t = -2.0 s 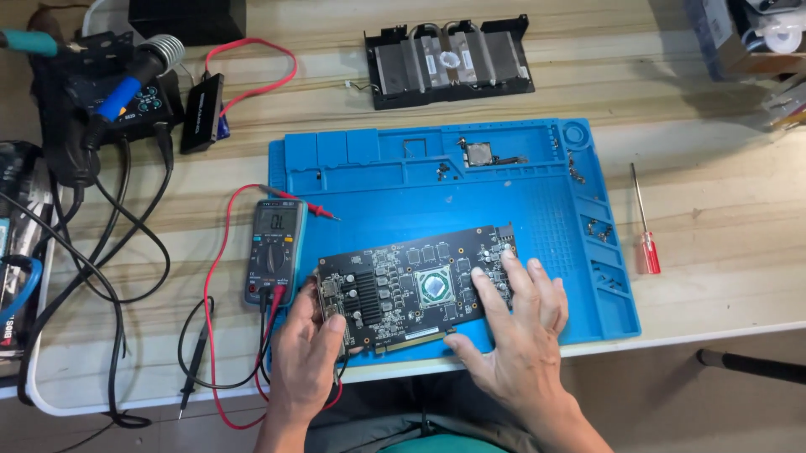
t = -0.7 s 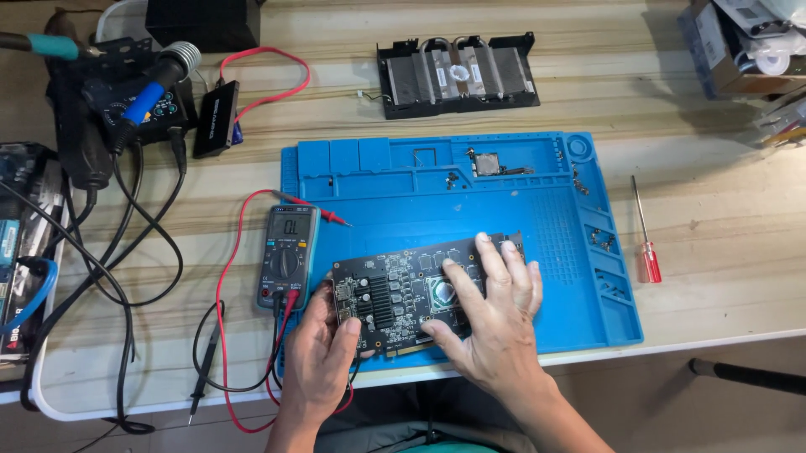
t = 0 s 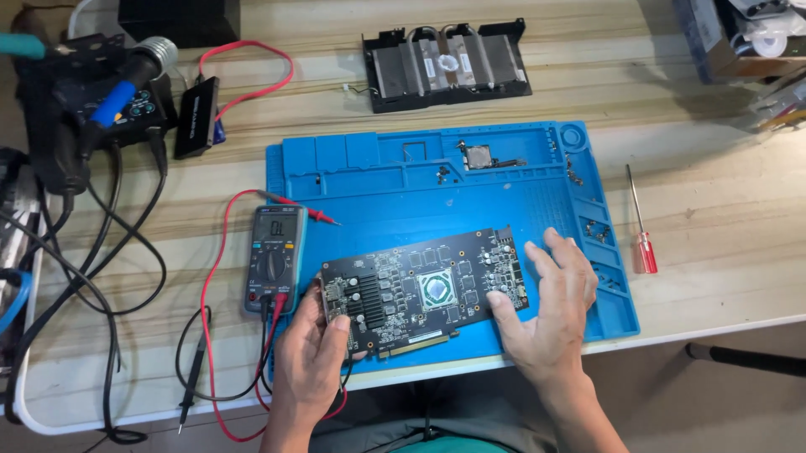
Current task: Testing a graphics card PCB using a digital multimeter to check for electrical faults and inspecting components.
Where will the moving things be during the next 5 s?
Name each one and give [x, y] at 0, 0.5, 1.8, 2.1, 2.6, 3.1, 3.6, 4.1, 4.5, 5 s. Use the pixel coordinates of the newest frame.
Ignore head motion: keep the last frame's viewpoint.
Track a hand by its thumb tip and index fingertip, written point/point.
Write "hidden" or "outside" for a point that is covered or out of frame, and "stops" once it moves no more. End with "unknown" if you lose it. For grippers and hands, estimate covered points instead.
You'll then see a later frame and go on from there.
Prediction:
left hand: [341, 318]/[335, 275] [337, 313]/[334, 276] [341, 338]/[334, 287] [344, 334]/[337, 283] [327, 326]/[304, 287] [334, 333]/[324, 279] [344, 338]/[336, 286] [345, 337]/[336, 282] stops
right hand: [493, 292]/[529, 248] [506, 289]/[531, 246] [520, 290]/[535, 259] [518, 289]/[532, 258] [538, 292]/[558, 255] [549, 290]/[567, 256] [535, 287]/[554, 248] [528, 287]/[543, 250] [527, 288]/[543, 249] [520, 289]/[539, 242]

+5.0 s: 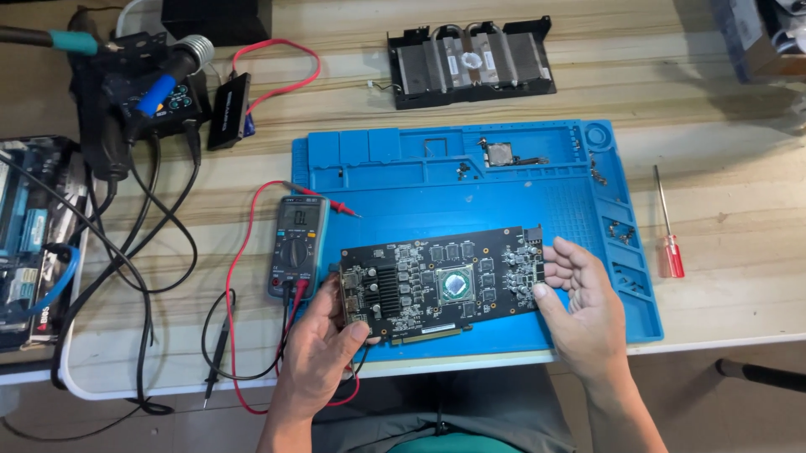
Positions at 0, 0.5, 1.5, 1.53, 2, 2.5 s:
left hand: [363, 323]/[352, 267] [354, 321]/[351, 266] [356, 323]/[350, 271] [356, 324]/[349, 271] [361, 325]/[367, 279] [361, 319]/[366, 273]

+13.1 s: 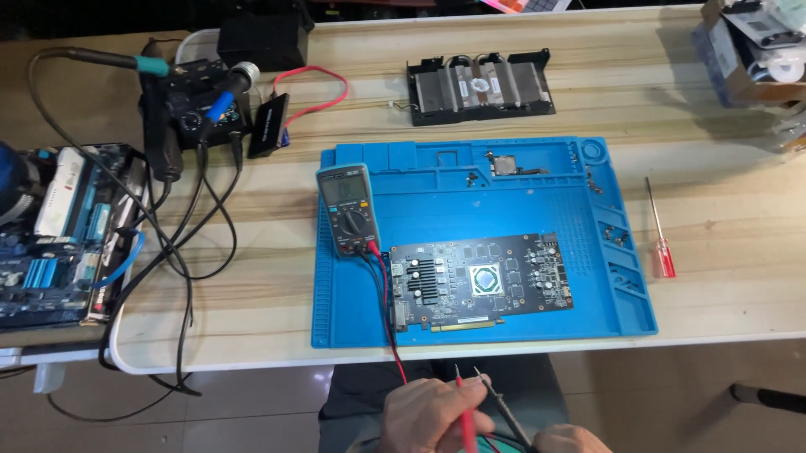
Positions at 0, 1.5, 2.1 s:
red test probe with lead: [467, 419] [378, 325] [383, 322]
left hand: [483, 411]/[485, 384] [413, 316]/[393, 301] [409, 313]/[396, 301]

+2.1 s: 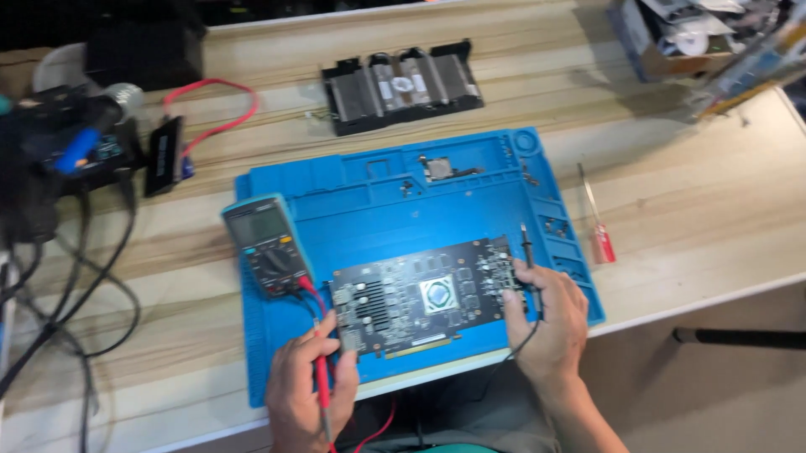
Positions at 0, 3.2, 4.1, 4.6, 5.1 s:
red test probe with lead: [321, 371] hidden [538, 301] [543, 311] [549, 310]
black test probe with lead: [530, 271] [293, 413] [324, 370] [325, 383] [323, 383]
left hand: [351, 353]/[333, 344] outside/[320, 424] [355, 353]/[336, 319] [359, 367]/[337, 335] [366, 376]/[338, 341]

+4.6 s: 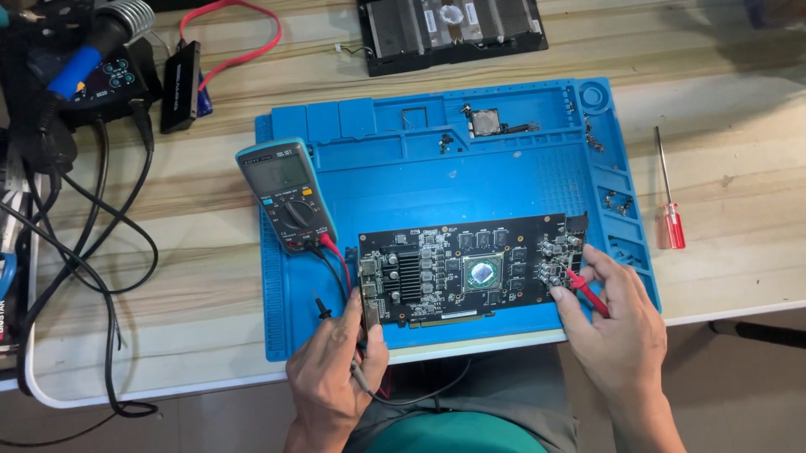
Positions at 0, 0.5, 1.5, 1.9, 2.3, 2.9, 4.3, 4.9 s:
black graphics card PCB: [470, 269] [476, 270] [510, 318] [497, 313] [496, 290] [477, 283] [464, 283] [451, 288]
red test probe with lead: [588, 293] [595, 293] [620, 326] [659, 363] [647, 325] [635, 292] [621, 308] [595, 347]
black test probe with lead: [343, 346] [341, 345] [337, 344] [339, 324] [341, 332] stops
left hand: [379, 333]/[359, 298] [386, 342]/[359, 303] [389, 371]/[368, 310] [395, 372]/[379, 313] [374, 349]/[368, 292] [389, 346]/[376, 307] [409, 349]/[392, 314] [397, 343]/[390, 319]
right hand: [558, 290]/[588, 248] [562, 292]/[590, 253] [586, 311]/[620, 284] [661, 358]/[632, 286] [599, 295]/[607, 258] [581, 291]/[594, 240] [571, 301]/[581, 255] [571, 327]/[575, 285]

